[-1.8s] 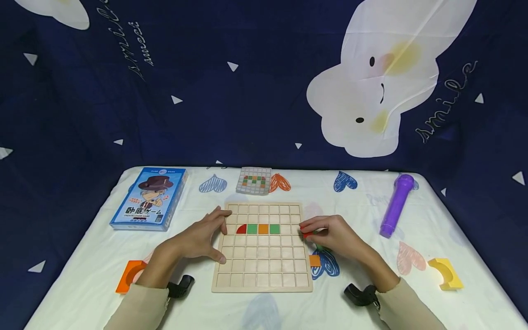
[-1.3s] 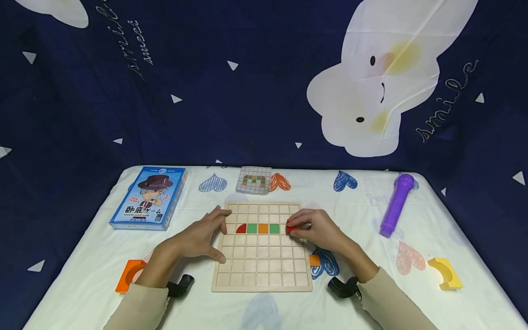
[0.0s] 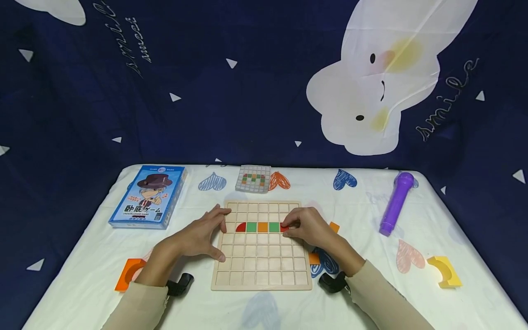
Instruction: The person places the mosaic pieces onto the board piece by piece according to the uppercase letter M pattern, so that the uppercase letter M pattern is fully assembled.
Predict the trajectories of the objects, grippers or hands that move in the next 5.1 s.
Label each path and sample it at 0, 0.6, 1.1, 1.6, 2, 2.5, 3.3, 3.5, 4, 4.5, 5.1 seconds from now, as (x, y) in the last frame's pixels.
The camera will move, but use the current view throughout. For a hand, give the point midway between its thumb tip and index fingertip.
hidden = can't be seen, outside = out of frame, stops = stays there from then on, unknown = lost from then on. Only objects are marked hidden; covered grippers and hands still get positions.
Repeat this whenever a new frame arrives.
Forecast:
green square mosaic piece: hidden hidden hidden (313, 233) (313, 233) (313, 233) (314, 234) (314, 234) (313, 232) (304, 229) (286, 235)
right hand: (276, 232) (277, 231) (281, 231) (304, 229) (310, 238) (310, 239) (309, 238) (309, 238) (308, 235) (300, 234) (282, 240)

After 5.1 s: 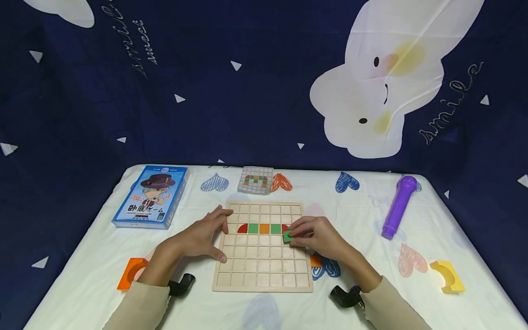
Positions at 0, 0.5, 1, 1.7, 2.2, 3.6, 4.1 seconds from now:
green square mosaic piece: (288, 237) (263, 240) (250, 238) (241, 239) stops
right hand: (283, 241) (258, 244) (243, 244) (235, 245) (234, 246) (263, 240) (293, 241)

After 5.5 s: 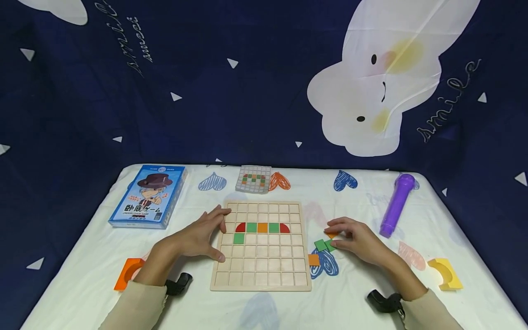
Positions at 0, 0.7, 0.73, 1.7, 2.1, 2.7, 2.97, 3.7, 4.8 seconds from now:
orange square mosaic piece: (332, 233) (331, 235) (331, 235) (319, 230) (305, 235) (277, 239) (265, 243) (244, 250) (237, 251)
right hand: (323, 239) (323, 239) (323, 239) (314, 236) (301, 241) (274, 244) (261, 248) (238, 256) (230, 257)

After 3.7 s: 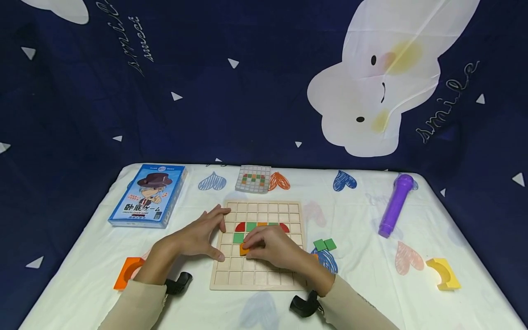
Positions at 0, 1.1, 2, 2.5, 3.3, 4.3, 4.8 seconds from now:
right hand: (238, 255) (230, 257) (231, 257) (233, 258) (293, 243) (314, 247) (313, 248)

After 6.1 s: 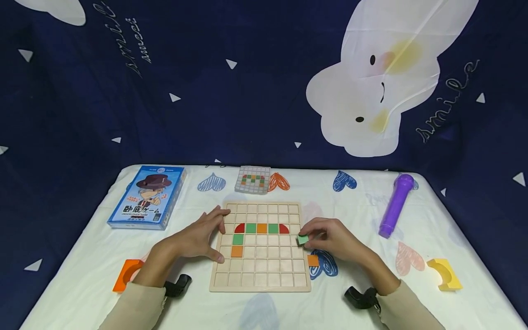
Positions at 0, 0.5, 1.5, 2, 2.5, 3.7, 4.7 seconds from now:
green square mosaic piece: (303, 240) (283, 240) (263, 238) stops
right hand: (297, 243) (277, 244) (258, 243) (256, 246) (256, 245) (257, 244) (300, 246)

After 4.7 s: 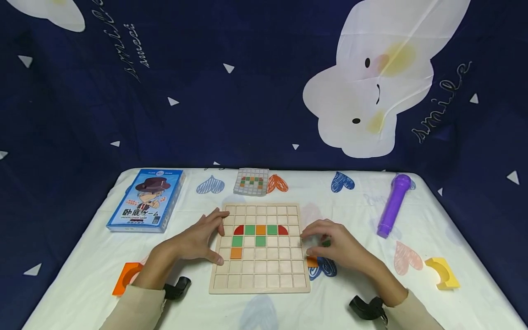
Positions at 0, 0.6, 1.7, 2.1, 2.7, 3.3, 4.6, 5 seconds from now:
green square mosaic piece: (327, 244) (327, 244) (329, 248) (330, 249) (331, 244) (317, 242) (287, 241) (286, 241)
right hand: (299, 247) (323, 248) (321, 252) (321, 253) (321, 248) (310, 245) (283, 244) (280, 245)

